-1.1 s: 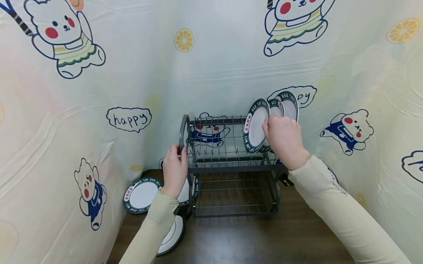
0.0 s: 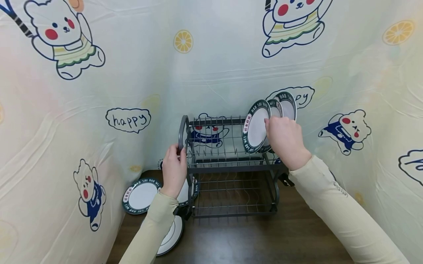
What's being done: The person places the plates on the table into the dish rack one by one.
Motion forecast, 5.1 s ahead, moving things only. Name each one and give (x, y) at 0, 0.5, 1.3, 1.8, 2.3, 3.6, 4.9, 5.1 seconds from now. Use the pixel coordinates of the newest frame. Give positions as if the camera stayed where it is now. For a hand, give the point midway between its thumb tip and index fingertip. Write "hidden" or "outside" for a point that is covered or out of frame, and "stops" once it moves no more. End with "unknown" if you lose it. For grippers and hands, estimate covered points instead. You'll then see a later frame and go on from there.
right hand: (264, 126) (264, 127) (268, 126) (276, 127) (284, 131) (303, 152) (313, 167) (313, 168)

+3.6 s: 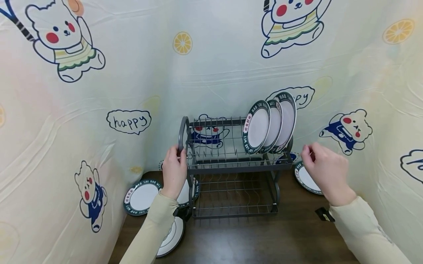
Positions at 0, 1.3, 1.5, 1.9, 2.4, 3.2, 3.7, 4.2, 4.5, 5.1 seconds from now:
right hand: (303, 152) (313, 167) (313, 168) (315, 170) (317, 173) (320, 178) (320, 181) (321, 183) (320, 184) (318, 187)

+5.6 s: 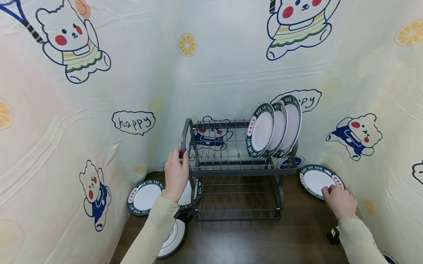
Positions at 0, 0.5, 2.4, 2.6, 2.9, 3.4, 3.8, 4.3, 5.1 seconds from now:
right hand: (323, 194) (323, 194) (322, 203) (322, 205) (321, 204) (319, 204) (318, 205) (316, 205) (319, 207)

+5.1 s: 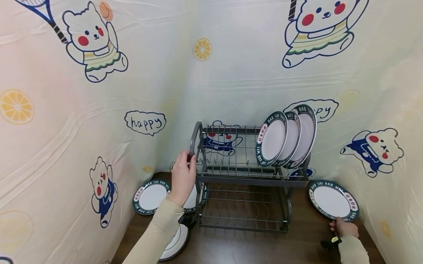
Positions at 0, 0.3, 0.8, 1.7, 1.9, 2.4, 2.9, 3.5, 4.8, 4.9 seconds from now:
white plate with dark green lettered rim: (334, 201) (334, 202) (334, 203) (334, 206) (334, 207) (334, 211) (335, 212) (338, 211) (352, 201) (354, 200)
right hand: (330, 222) (331, 222) (332, 224) (332, 227) (333, 228) (336, 232) (339, 234) (346, 235) (367, 225) (370, 224)

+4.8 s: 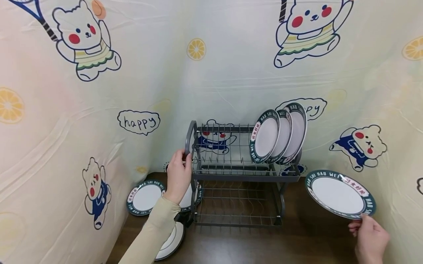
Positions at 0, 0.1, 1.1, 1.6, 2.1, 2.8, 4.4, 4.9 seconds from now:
white plate with dark green lettered rim: (340, 194) (342, 193) (357, 185) (361, 181) (366, 177) (373, 167) hidden hidden
right hand: (354, 217) (357, 215) (384, 208) unknown

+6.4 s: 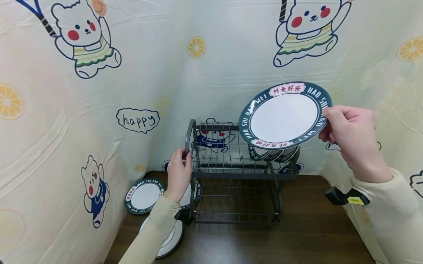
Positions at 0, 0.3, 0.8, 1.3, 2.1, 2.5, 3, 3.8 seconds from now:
white plate with dark green lettered rim: (286, 116) (278, 113) (267, 116) (261, 119) (257, 125) (255, 128) (253, 131) (251, 132)
right hand: (316, 114) (307, 113) (291, 113) (279, 116) (272, 122) (268, 125) (265, 128) (260, 129)

